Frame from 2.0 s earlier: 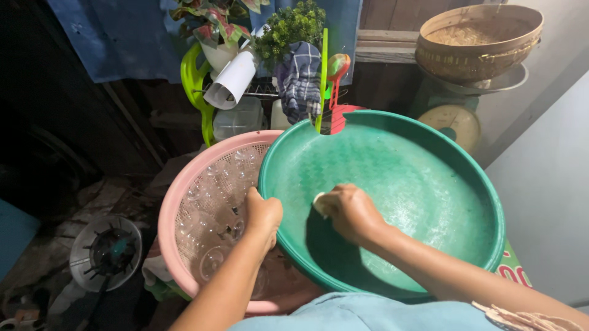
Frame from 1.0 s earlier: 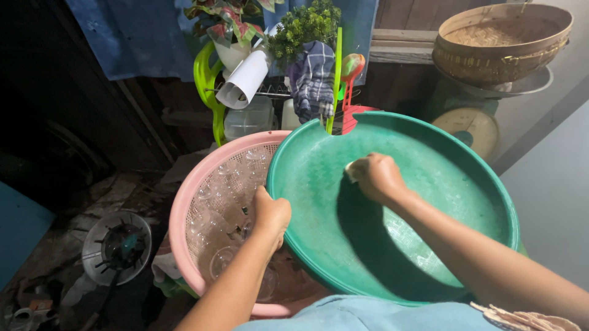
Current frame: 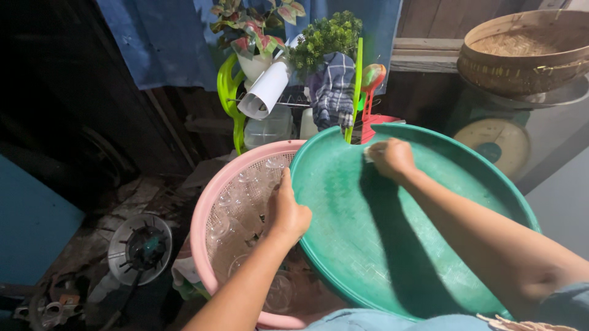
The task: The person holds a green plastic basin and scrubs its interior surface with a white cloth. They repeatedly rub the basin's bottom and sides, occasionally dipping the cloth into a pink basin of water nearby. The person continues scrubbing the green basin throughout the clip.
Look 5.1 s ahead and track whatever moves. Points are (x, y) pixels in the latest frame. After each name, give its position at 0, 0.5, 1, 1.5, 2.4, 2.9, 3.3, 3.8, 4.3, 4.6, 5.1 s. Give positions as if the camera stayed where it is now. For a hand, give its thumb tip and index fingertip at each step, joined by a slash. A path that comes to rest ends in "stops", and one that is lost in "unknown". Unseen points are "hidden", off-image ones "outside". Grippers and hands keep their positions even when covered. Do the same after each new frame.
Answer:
green plastic basin with chipped rim: (414, 223) (414, 218) (424, 218) (446, 233) (451, 226) (446, 227) stops
small white cloth: (372, 153) (313, 198) (357, 275) (455, 224) (474, 189) (408, 213) (373, 235) (436, 302) (450, 262) (363, 223) (410, 286)
left hand: (296, 205)/(283, 169) (298, 185)/(285, 172) (312, 206)/(302, 179) (343, 185)/(340, 165) (336, 179)/(331, 154) (336, 177)/(336, 156) (334, 178)/(331, 155) (335, 179)/(338, 159) (332, 177)/(336, 155) stops
right hand: (369, 152)/(372, 150) (319, 199)/(308, 196) (363, 279)/(349, 270) (464, 233)/(454, 218) (477, 195)/(468, 181) (415, 222)/(406, 211) (376, 241)/(368, 234) (448, 308)/(433, 305) (463, 261)/(441, 253) (362, 223)/(356, 218) (421, 295)/(412, 295)

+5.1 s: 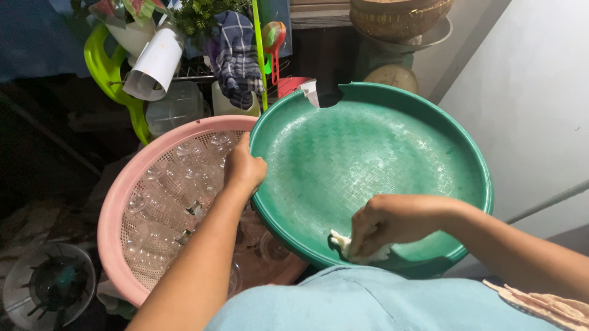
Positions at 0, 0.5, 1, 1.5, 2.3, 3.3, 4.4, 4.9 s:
small white cloth: (348, 246) (286, 206) (374, 253) (332, 149) (351, 123) (318, 117) (278, 224) (389, 254)
left hand: (257, 159)/(253, 135) (253, 159)/(253, 136) (255, 161)/(254, 139) (252, 158)/(249, 133) (250, 160)/(244, 134) (250, 160)/(245, 134) (249, 156)/(243, 142) (249, 154)/(243, 136)
right hand: (358, 252)/(351, 254) (297, 209)/(281, 202) (394, 265)/(381, 269) (333, 153)/(326, 148) (354, 126)/(348, 122) (321, 118)/(317, 114) (289, 236)/(281, 236) (398, 263)/(385, 265)

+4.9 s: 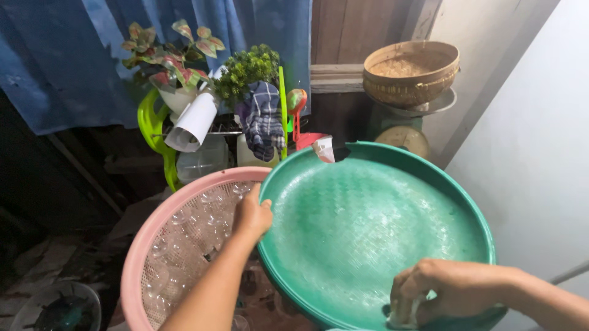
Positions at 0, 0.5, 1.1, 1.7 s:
green plastic basin with chipped rim: (376, 239) (355, 237) (342, 233) (335, 234)
small white cloth: (403, 314) (330, 303) (346, 195) (305, 263)
left hand: (268, 202)/(263, 185) (267, 228)/(244, 200) (234, 221)/(222, 189) (231, 221)/(223, 188)
right hand: (413, 324)/(400, 326) (339, 317)/(323, 313) (350, 195)/(341, 192) (328, 269)/(316, 250)

